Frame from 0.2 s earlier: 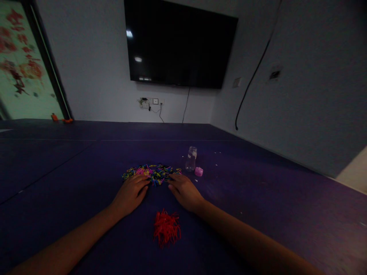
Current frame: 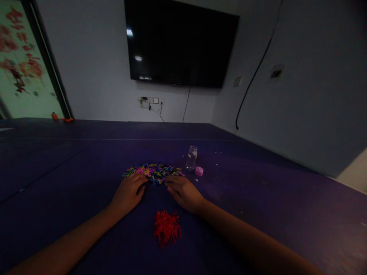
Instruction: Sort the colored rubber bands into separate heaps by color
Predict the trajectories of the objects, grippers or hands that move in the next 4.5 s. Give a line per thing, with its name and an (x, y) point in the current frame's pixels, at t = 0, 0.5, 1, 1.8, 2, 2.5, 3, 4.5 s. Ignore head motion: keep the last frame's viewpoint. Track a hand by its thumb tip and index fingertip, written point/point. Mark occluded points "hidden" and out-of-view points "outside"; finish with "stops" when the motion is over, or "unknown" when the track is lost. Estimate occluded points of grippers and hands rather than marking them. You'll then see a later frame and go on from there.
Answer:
right hand: (168, 190)/(162, 187) (168, 189)/(164, 188) (172, 183)/(167, 180) (171, 184)/(168, 179) (172, 185)/(167, 180) (173, 183)/(168, 184) (173, 183)/(168, 181) (169, 189)/(164, 185)

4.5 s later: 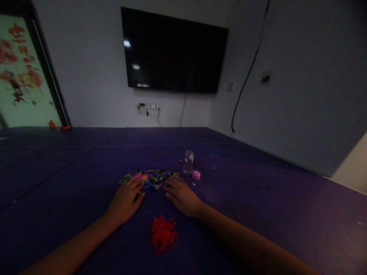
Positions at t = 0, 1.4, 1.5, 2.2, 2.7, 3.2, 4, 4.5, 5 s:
left hand: (144, 193)/(146, 188) (150, 200)/(155, 189) (150, 200)/(155, 190) (149, 201)/(155, 189) (150, 200)/(156, 187) (150, 201)/(158, 190) (146, 196)/(150, 196) (147, 197)/(156, 192) (148, 200)/(159, 193)

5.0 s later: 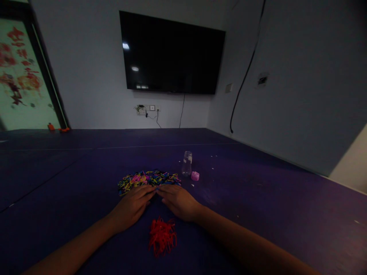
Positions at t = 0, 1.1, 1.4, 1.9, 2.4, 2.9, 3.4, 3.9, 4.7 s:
small bunch of blue rubber bands: (157, 189) (157, 189) (158, 190) (173, 191) (194, 213) (195, 215) (187, 217) (189, 215) (191, 227)
left hand: (147, 202)/(158, 195) (146, 205)/(159, 197) (146, 205)/(160, 197) (149, 207)/(163, 201) (170, 264)/(184, 247) (169, 264)/(182, 236) (169, 269)/(185, 242) (170, 268)/(182, 233) (168, 268)/(182, 238)
right hand: (163, 201)/(154, 194) (163, 199)/(153, 192) (163, 197)/(153, 194) (174, 187)/(173, 196) (192, 204)/(197, 222) (194, 209)/(202, 224) (195, 217)/(185, 219) (196, 216)/(188, 219) (199, 220)/(193, 235)

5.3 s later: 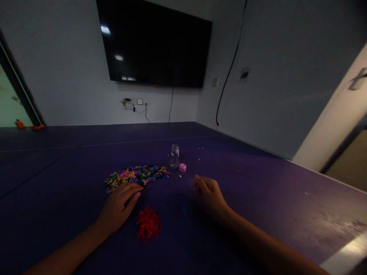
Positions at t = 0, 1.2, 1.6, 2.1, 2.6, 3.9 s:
left hand: (139, 196)/(144, 191) (151, 180)/(154, 177) (151, 180)/(153, 183) (139, 173)/(141, 175) (137, 179)/(140, 181) (133, 180)/(138, 182)
right hand: (196, 177)/(191, 189) (192, 174)/(192, 186) (192, 174)/(192, 186) (192, 175)/(191, 187) (191, 177)/(191, 189) (189, 180)/(190, 191)

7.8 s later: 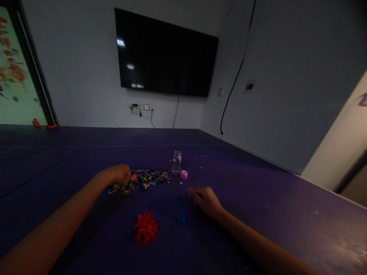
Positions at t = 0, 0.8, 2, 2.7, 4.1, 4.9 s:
blue rubber band: hidden hidden hidden (135, 176) (182, 221) hidden
left hand: (119, 189)/(122, 187) (123, 184)/(125, 186) (125, 187)/(127, 187) (129, 182)/(131, 181) (142, 186)/(144, 188) (130, 186)/(132, 187)

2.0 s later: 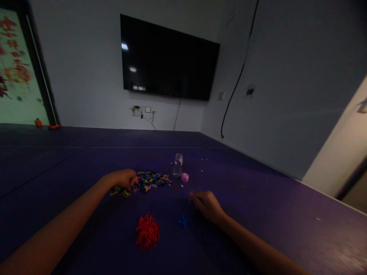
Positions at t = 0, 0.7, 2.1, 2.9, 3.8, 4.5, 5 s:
blue rubber band: hidden (136, 178) (183, 225) hidden hidden hidden hidden
left hand: (126, 189)/(128, 189) (130, 184)/(133, 183) (143, 188)/(145, 190) (131, 188)/(133, 189) (133, 181)/(131, 187) (130, 185)/(131, 189) (137, 180)/(138, 184)

